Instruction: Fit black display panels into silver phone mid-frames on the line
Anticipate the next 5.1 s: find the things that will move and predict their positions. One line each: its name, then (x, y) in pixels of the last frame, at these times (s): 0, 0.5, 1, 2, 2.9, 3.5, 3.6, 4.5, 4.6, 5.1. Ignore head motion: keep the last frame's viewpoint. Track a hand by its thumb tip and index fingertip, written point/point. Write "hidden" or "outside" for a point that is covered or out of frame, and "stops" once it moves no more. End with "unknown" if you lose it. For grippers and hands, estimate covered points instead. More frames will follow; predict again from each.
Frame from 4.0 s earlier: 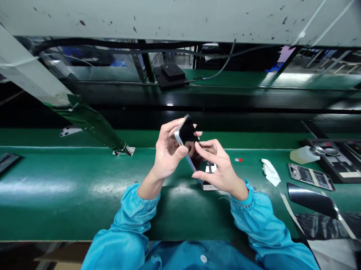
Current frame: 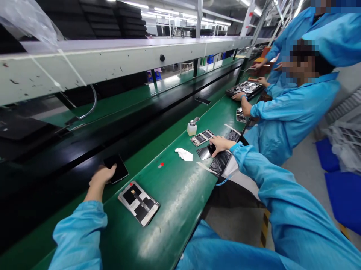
black display panel with flex cable: (206, 151) (208, 150) (131, 218) (140, 204) (125, 199) (122, 206) (120, 207) (103, 211) (114, 207) (146, 171)
silver phone mid-frame: outside outside outside outside outside outside outside outside outside (47, 227)
right hand: (212, 159)/(211, 147) (212, 153)/(213, 151) (144, 198)/(137, 205) (137, 189)/(140, 175) (124, 194)/(133, 182) (119, 197)/(131, 193) (123, 192)/(133, 190) (161, 166)/(166, 165) (151, 172)/(156, 173) (156, 161)/(146, 171)

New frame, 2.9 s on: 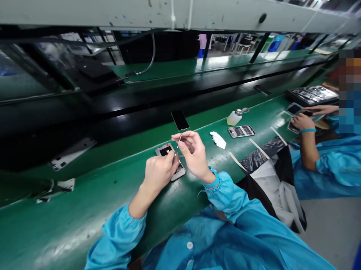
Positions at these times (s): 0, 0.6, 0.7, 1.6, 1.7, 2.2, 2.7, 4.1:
black display panel with flex cable: (178, 146) (177, 149) (175, 149) (162, 147) (168, 147) (187, 134) (190, 130) (178, 137)
silver phone mid-frame: (72, 154) (72, 154) (72, 154) (72, 154) (72, 154) (103, 146) (104, 141) (111, 162)
left hand: (176, 155)/(172, 161) (178, 156)/(174, 163) (176, 155)/(173, 163) (163, 142)/(161, 151) (167, 142)/(168, 151) (104, 144)/(90, 138) (107, 144)/(86, 134) (24, 174)/(60, 129)
right hand: (178, 142)/(181, 137) (176, 142)/(179, 145) (179, 139)/(181, 144) (193, 137)/(196, 139) (186, 138)/(186, 142) (194, 131)/(181, 136) (197, 128)/(183, 134) (179, 183)/(169, 143)

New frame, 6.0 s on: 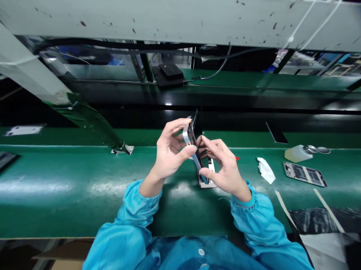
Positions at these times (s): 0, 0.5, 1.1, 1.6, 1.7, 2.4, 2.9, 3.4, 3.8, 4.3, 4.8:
black display panel with flex cable: (198, 139) hidden hidden hidden (264, 159) (245, 162) hidden hidden (183, 139) hidden (253, 148)
silver phone mid-frame: (193, 152) hidden hidden (284, 154) (264, 158) (245, 160) hidden hidden (183, 139) hidden (253, 148)
left hand: (194, 154)/(189, 122) (194, 158)/(189, 125) (183, 143)/(185, 109) (197, 141)/(219, 147) (200, 142)/(219, 149) (211, 140)/(216, 149) (140, 108)/(156, 111) (134, 116)/(155, 115) (124, 117)/(153, 115) (125, 114)/(152, 112) (180, 108)/(191, 120)
right hand: (198, 172)/(199, 135) (195, 179)/(196, 141) (192, 162)/(195, 135) (228, 143)/(203, 156) (229, 145)/(213, 164) (224, 141)/(218, 162) (189, 163)/(191, 180) (189, 166)/(194, 182) (183, 171)/(185, 189) (189, 159)/(190, 176) (190, 141)/(186, 144)

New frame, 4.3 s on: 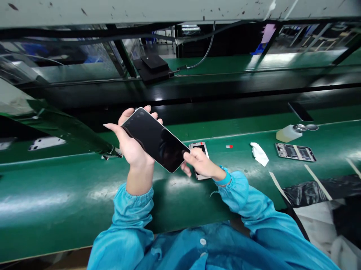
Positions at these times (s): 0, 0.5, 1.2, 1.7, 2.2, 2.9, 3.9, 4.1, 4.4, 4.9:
black display panel with flex cable: hidden (235, 142) (214, 124) (213, 120) (213, 117) (226, 122) stops
silver phone mid-frame: hidden (235, 142) (214, 125) (213, 121) (212, 118) (226, 122) stops
black display panel with flex cable: hidden outside outside outside (354, 177) (287, 179) (192, 153) (196, 154) (217, 157) (205, 161)
left hand: (99, 117)/(134, 111) (162, 104)/(178, 115) (182, 93)/(192, 107) unknown
right hand: (179, 157)/(184, 173) (180, 137)/(177, 140) (221, 130)/(222, 124) (284, 161)/(311, 165) unknown

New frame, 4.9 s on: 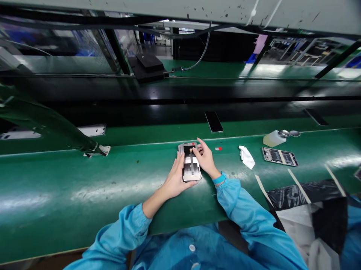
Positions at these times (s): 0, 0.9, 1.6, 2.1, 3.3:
left hand: (197, 183)/(183, 151) (194, 184)/(181, 149) (195, 188)/(186, 153) (194, 183)/(186, 153) (189, 187)/(183, 151)
right hand: (192, 147)/(194, 139) (192, 151)/(192, 138) (190, 155)/(187, 143) stops

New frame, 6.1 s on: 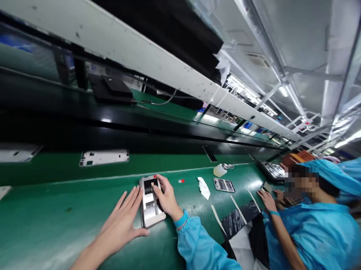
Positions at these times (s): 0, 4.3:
left hand: (146, 229)/(144, 190) (187, 242)/outside
right hand: (152, 186)/(153, 176) (165, 189)/(171, 192)

